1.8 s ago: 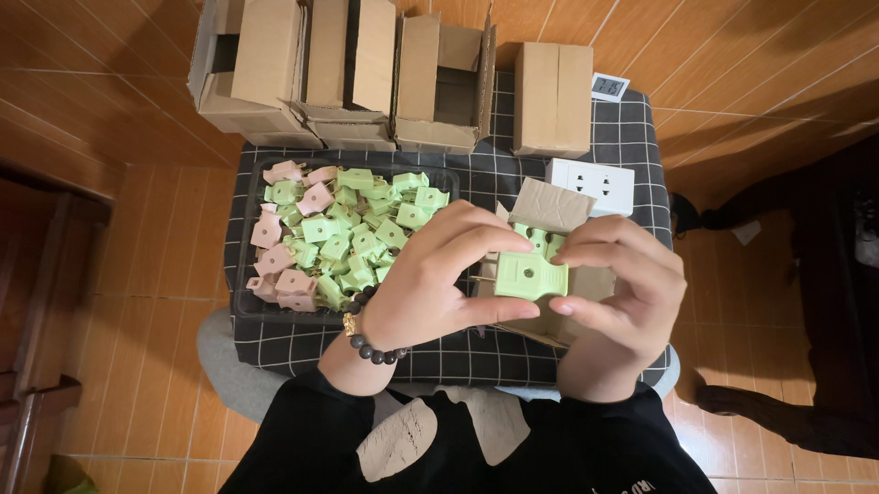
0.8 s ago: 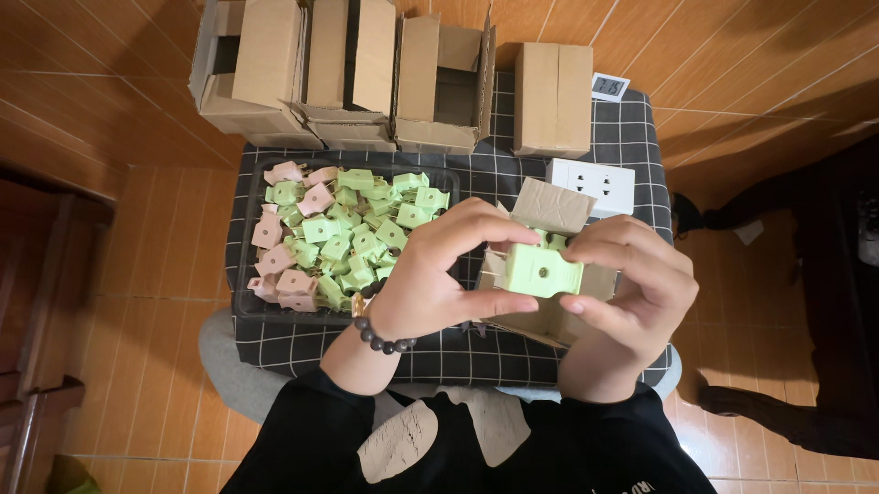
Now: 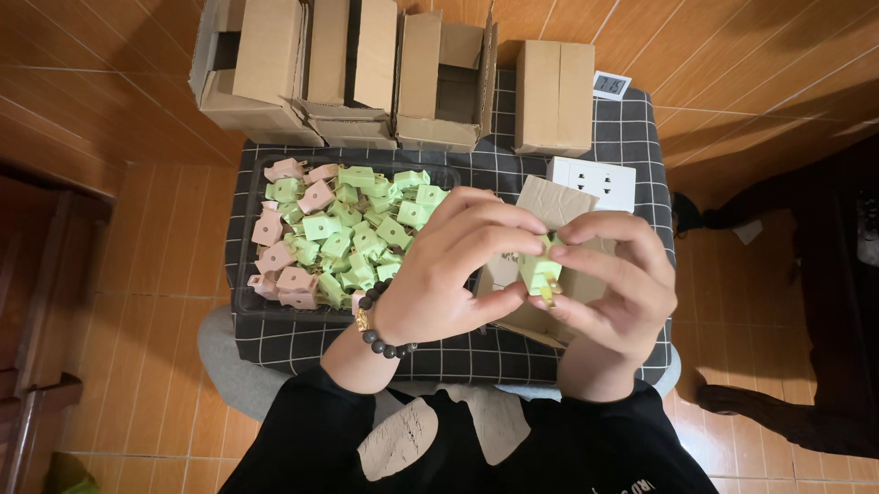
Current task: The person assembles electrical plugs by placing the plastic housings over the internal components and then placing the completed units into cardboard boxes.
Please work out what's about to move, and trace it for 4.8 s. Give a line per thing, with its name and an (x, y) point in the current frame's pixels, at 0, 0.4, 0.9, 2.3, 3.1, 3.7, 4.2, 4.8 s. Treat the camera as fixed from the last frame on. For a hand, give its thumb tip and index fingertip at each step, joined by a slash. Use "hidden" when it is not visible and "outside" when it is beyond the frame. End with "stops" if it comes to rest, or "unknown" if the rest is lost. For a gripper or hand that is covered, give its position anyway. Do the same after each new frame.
light green two-pin plug: (541, 270) (531, 277) (555, 197) hidden hidden hidden (614, 144) (535, 293)
left hand: (538, 277)/(538, 248) (539, 307)/(528, 246) (562, 219)/(560, 169) (622, 172)/(620, 156) (583, 159)/(587, 148) (585, 151)/(583, 148) (607, 156)/(626, 138) (540, 285)/(547, 278)
right hand: (540, 294)/(556, 251) (552, 305)/(563, 247) (642, 222)/(644, 175) (624, 162)/(624, 148) (628, 157)/(621, 147) (626, 154)/(620, 145) (618, 162)/(617, 149) (620, 163)/(619, 150)

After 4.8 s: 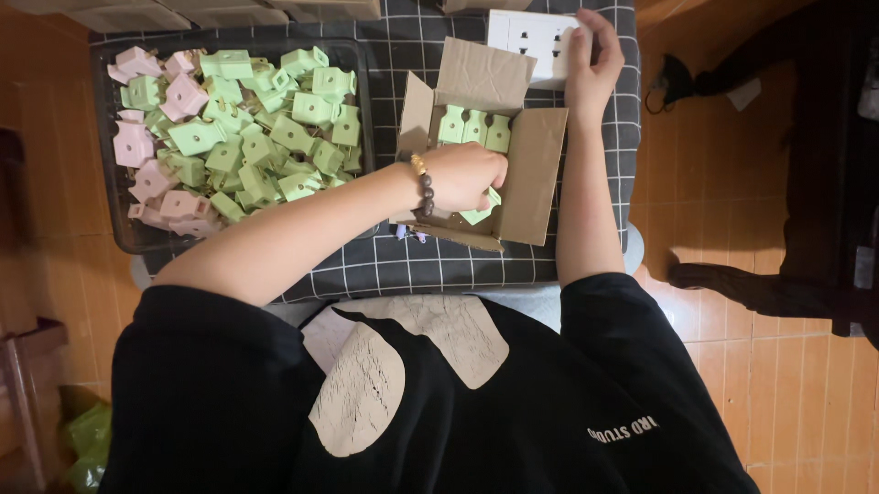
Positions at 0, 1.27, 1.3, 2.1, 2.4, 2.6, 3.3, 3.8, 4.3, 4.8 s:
light green two-pin plug: (481, 207) (487, 228) stops
light green two-pin plug: hidden hidden hidden hidden hidden hidden hidden (369, 348) (447, 250) (430, 176)
left hand: (486, 198)/(495, 189) (484, 197)/(507, 171) (482, 194)/(506, 170) (312, 177)/(344, 160) (322, 172)/(356, 163) (337, 177)/(354, 165) (332, 176)/(329, 157) (301, 351)/(293, 333) (414, 289)/(385, 221) (408, 222)/(387, 135)
right hand: (581, 31)/(580, 11) (582, 29)/(578, 14) (583, 30)/(578, 14) (582, 38)/(579, 19) (584, 40)/(579, 20) (585, 41)/(579, 21) (590, 47)/(587, 28) (660, 254)/(722, 162) (459, 270)/(474, 222) (445, 201)/(450, 139)

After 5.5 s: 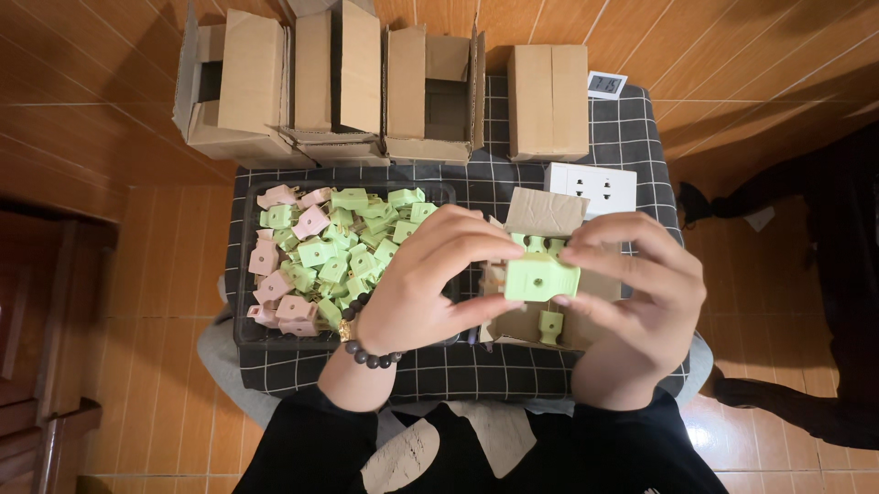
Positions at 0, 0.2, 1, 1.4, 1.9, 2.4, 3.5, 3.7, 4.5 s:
light green two-pin plug: (540, 279) (535, 292) (544, 276) (542, 296) (514, 275) (518, 280) (527, 271) stops
left hand: (524, 305)/(518, 253) (538, 326)/(532, 276) (530, 312)/(515, 255) (551, 320)/(546, 283) (529, 292)/(527, 243) (515, 321)/(509, 253) (516, 293)/(519, 242) (508, 292)/(509, 239) (498, 265)/(507, 246)
right hand: (555, 296)/(565, 255) (539, 280)/(535, 251) (559, 304)/(562, 263) (534, 278)/(526, 254) (532, 311)/(550, 248) (549, 303)/(543, 262) (537, 293)/(555, 255) (550, 296)/(564, 248) (542, 295)/(570, 262)

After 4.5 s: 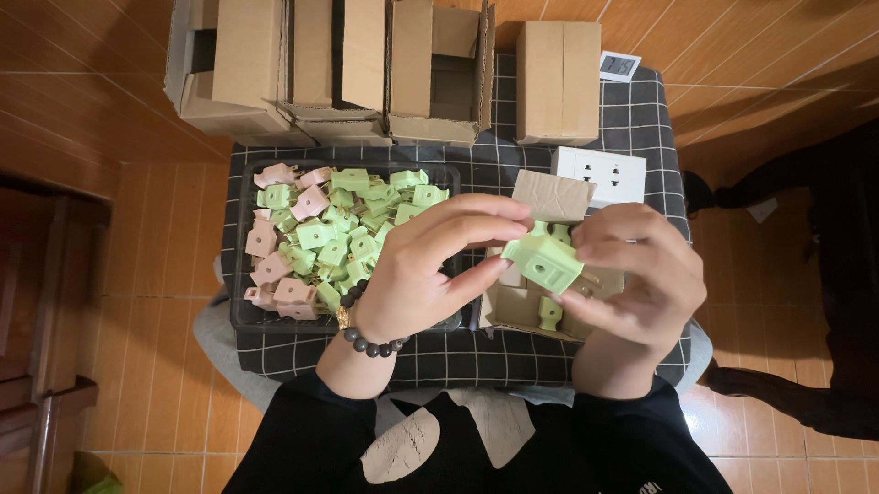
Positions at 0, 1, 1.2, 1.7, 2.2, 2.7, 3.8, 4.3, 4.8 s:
light green two-pin plug: (544, 261) (547, 282) (553, 280) (554, 252) (535, 258) (556, 252) (533, 255) (534, 259) (536, 249)
left hand: (509, 254)/(521, 235) (544, 311)/(540, 271) (534, 314)/(531, 256) (517, 260)/(531, 240) (516, 251)/(526, 235) (524, 281)/(526, 239) (538, 275)/(541, 222) (540, 293)/(524, 215) (538, 279)/(527, 220)
right hand: (553, 286)/(584, 253) (556, 288)/(559, 243) (570, 305)/(566, 252) (564, 270)/(584, 246) (554, 286)/(563, 267) (588, 261)/(600, 225) (554, 272)/(570, 238) (553, 272)/(566, 234) (563, 282)/(565, 230)

